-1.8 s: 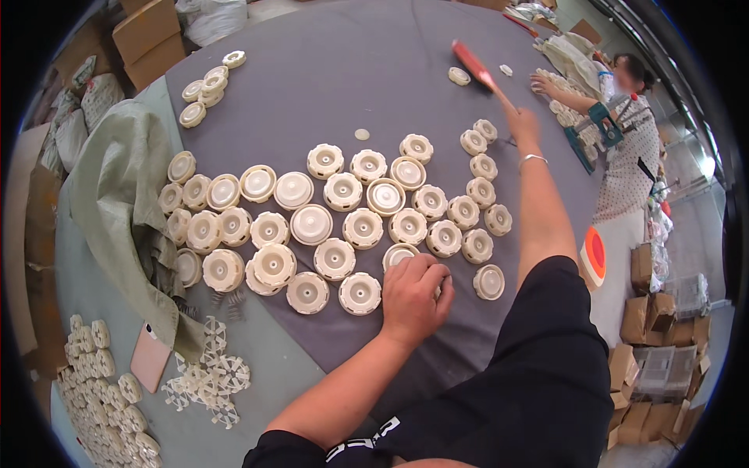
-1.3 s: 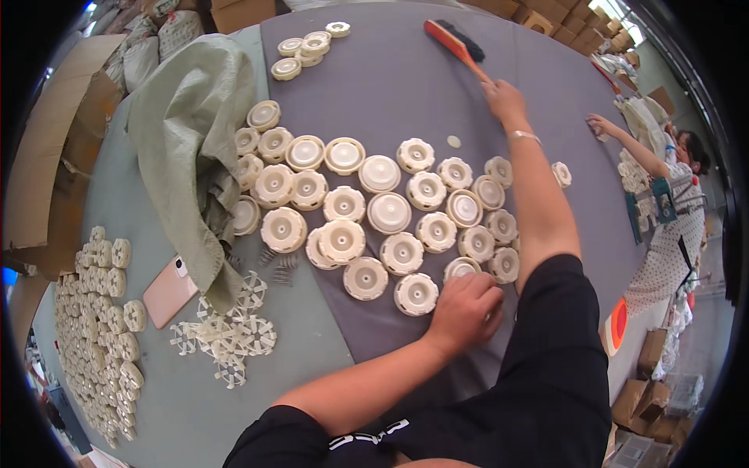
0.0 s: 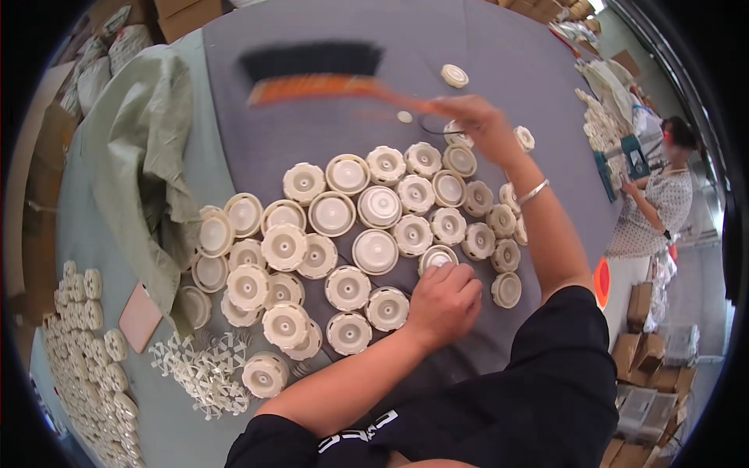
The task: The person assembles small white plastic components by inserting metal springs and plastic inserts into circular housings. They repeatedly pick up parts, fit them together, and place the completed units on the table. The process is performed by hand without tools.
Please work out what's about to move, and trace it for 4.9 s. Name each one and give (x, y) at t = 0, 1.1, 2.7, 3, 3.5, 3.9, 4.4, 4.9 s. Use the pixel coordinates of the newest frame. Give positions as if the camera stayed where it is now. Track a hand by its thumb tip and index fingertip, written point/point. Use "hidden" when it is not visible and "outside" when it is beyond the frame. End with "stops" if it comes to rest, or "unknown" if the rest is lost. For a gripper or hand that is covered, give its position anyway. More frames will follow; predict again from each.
orange hand brush with black bristles: (322, 80) (502, 132) (489, 236) stops
round cream plastic housing: (438, 262) (436, 257) (289, 435) (295, 436) (261, 449) (273, 454) (244, 464) (244, 464)
round cream plastic housing: hidden hidden (338, 344) (310, 424) (254, 436) (230, 434) (230, 434) (200, 447)
round cream plastic housing: (266, 374) (266, 374) (266, 374) (266, 374) (266, 374) (265, 409) (249, 448) (217, 438)
round cream plastic housing: hidden hidden hidden hidden hidden (301, 416) (314, 421) (311, 431)
left hand: (475, 295)/(476, 290) (468, 288)/(467, 275) (299, 437)/(275, 428) (310, 440)/(280, 428) (280, 455)/(232, 443) (290, 461)/(247, 448) (252, 449)/(230, 441) (228, 453)/(214, 450)
right hand: (460, 121)/(437, 101) (521, 207)/(517, 185) (329, 340)/(333, 321) (320, 416)/(306, 399) (263, 430)/(243, 415) (293, 400)/(272, 392) (360, 425)/(348, 412) (340, 467)/(312, 429)

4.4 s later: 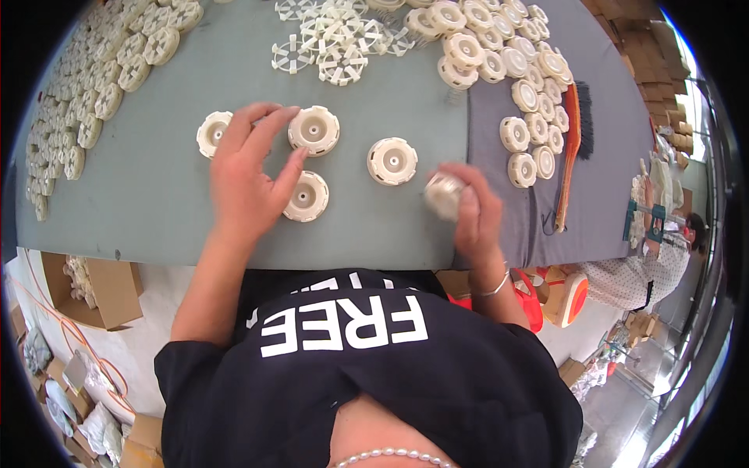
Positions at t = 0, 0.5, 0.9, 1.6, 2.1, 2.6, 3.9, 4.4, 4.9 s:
round cream plastic housing: (314, 131) (260, 114) stops
round cream plastic housing: (392, 161) (391, 162) (293, 148) stops
round cream plastic housing: (446, 194) (357, 224) (301, 201) stops
round cream plastic housing: (463, 50) (463, 50) (462, 50) (341, 143) stops
round cream plastic housing: (456, 73) (456, 73) (456, 73) (451, 67) (364, 100) stops
bunch of metal springs: hidden hidden (185, 159) (136, 95) (195, 178) (306, 175) (332, 203) (331, 258) (326, 233)
metal coil spring: hidden hidden (451, 94) (451, 94) (425, 112) (339, 154) (348, 173) (347, 132) (347, 98)
left hand: (296, 151)/(293, 112) (238, 159)/(234, 134) (161, 143)/(185, 132) (154, 86)/(146, 81) (193, 152)/(216, 123) (343, 175)/(338, 140) (364, 204)/(345, 186) (356, 194)/(371, 238) (331, 171)/(355, 183)
right hand: (443, 187)/(445, 163) (373, 244)/(395, 161) (440, 74)/(463, 40) (449, 87)/(459, 68) (410, 124)/(416, 93) (367, 167)/(359, 134) (369, 163)/(369, 156) (388, 124)/(385, 94) (361, 171)/(351, 140)

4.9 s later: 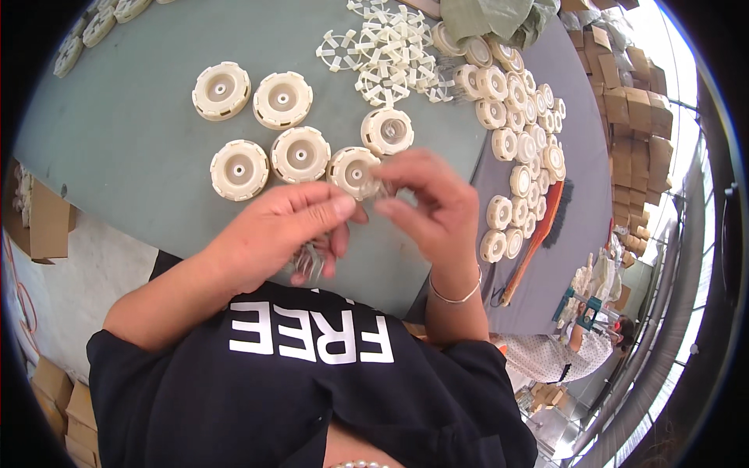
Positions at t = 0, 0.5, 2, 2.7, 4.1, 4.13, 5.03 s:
bunch of metal springs: (309, 260) (313, 204) (221, 132) (265, 110) (206, 114) (205, 117) (236, 165)
left hand: (340, 198)/(354, 217) (312, 195)/(338, 164) (204, 125)/(232, 97) (251, 127)/(261, 62) (179, 96)/(217, 83) (183, 95)/(222, 82) (235, 152)/(249, 158)
right hand: (366, 208)/(371, 174) (336, 221)/(339, 185) (298, 108)/(298, 98) (281, 130)/(280, 96) (227, 123)/(221, 89) (227, 127)/(224, 91) (277, 147)/(265, 102)

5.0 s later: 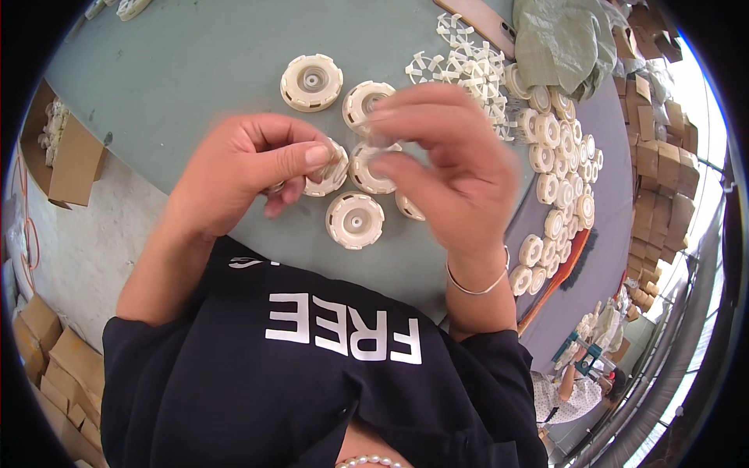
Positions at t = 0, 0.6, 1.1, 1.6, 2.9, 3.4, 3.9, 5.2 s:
round cream plastic housing: hidden hidden hidden hidden (442, 252) (432, 243) (432, 252) (413, 274)
bunch of metal springs: (318, 161) (296, 164) (231, 156) (281, 221) hidden hidden hidden hidden
left hand: (325, 150)/(330, 157) (282, 163)/(300, 145) (232, 148)/(254, 125) (287, 229)/(297, 208) (399, 257)/(406, 268) unknown
right hand: (374, 157)/(378, 112) (331, 203)/(336, 156) (411, 249)/(418, 228) (376, 223)/(391, 192) (459, 250)/(468, 245) (443, 254)/(456, 228) (443, 236)/(455, 216) (511, 195)/(496, 192)

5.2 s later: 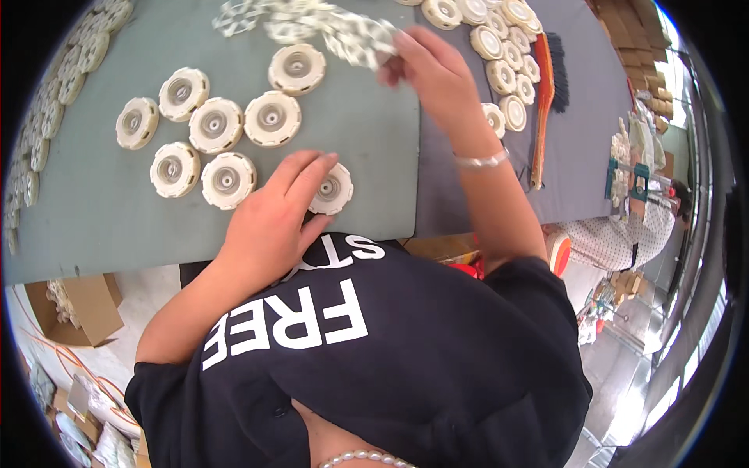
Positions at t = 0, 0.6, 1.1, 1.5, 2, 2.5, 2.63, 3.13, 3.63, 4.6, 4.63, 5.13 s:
round cream plastic housing: (272, 118) (272, 118) (272, 118) (272, 118) (272, 118) (311, 150) (313, 146) (306, 144) (308, 146) (66, 159) (62, 160) (57, 166)
round cream plastic housing: (296, 68) (296, 68) (296, 68) (296, 68) (296, 68) (296, 68) (296, 68) (296, 68) (296, 68) (296, 68) (296, 68) (327, 104)
round cream plastic housing: (330, 187) (326, 200) (321, 198) (322, 197) (336, 207) stops
metal coil spring: (297, 64) (297, 64) (297, 64) (297, 64) (297, 64) (297, 64) (297, 64) (297, 64) (297, 64) (297, 64) (297, 64) (309, 101)
white spoked plastic insert: (365, 44) (393, 112) (354, 191) (321, 196) (336, 207) stops
white spoked plastic insert: hidden (378, 105) (338, 103) (338, 103) (338, 103) (388, 105) (385, 107) (306, 140) (308, 144) (66, 158) (61, 159) (56, 166)
white spoked plastic insert: hidden hidden hidden hidden hidden hidden hidden hidden hidden (376, 81) (377, 81) (393, 100)
left hand: (321, 218)/(333, 160) (321, 232)/(333, 169) (328, 242)/(324, 163) (312, 217)/(315, 156) (315, 186)/(314, 119) (314, 179)/(316, 114) (310, 177)/(312, 110) (302, 169)/(294, 105) (300, 158)/(300, 106) (83, 153)/(56, 154) (80, 147)/(48, 151) (322, 137)/(327, 79)
right hand: (388, 43)/(376, 52) (395, 146)/(407, 98) (367, 214)/(359, 163) (337, 221)/(329, 172) (350, 129)/(347, 91) (396, 115)/(409, 84) (388, 131)/(394, 84) (327, 168)/(302, 118) (321, 175)/(310, 122) (387, 103)/(389, 79) (388, 106)/(390, 82) (399, 121)/(406, 89)

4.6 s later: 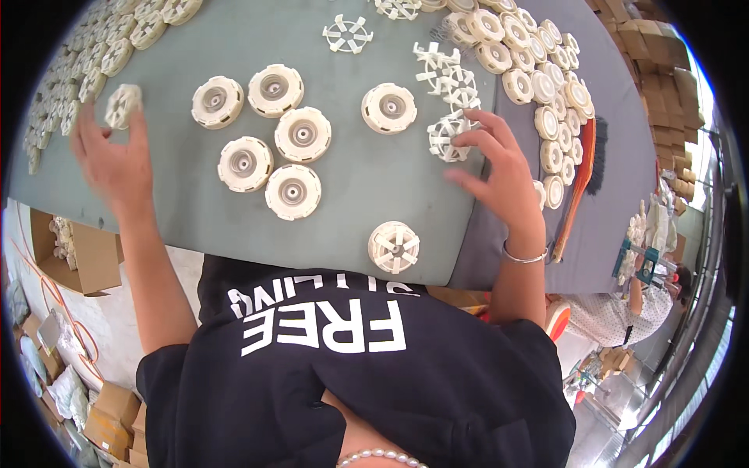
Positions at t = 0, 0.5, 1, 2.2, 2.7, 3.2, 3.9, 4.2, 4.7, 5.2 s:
round cream plastic housing: (387, 108) (404, 148) (394, 180) hidden hidden hidden (399, 188) (399, 188) hidden hidden
metal coil spring: (392, 105) (394, 144) (395, 180) hidden hidden hidden hidden hidden hidden hidden
white spoked plastic insert: (451, 138) (461, 159) (430, 202) (419, 192) (431, 179) (405, 153) (427, 163) (423, 170) stops
left hand: (143, 100)/(107, 89) (391, 176)/(411, 124) (387, 208)/(402, 154) (407, 185)/(424, 157) (409, 152)/(410, 143) (381, 150)/(394, 135) (384, 160)/(409, 150) (394, 189)/(417, 148) (404, 189)/(410, 159) (406, 167)/(421, 163)
right hand: (454, 164)/(463, 142) (461, 180)/(474, 153) (441, 213)/(448, 165) (427, 218)/(435, 177) (424, 205)/(430, 179) (395, 187)/(409, 125) (423, 187)/(439, 128) (415, 189)/(442, 135) (414, 187)/(436, 135) (411, 189)/(442, 140)

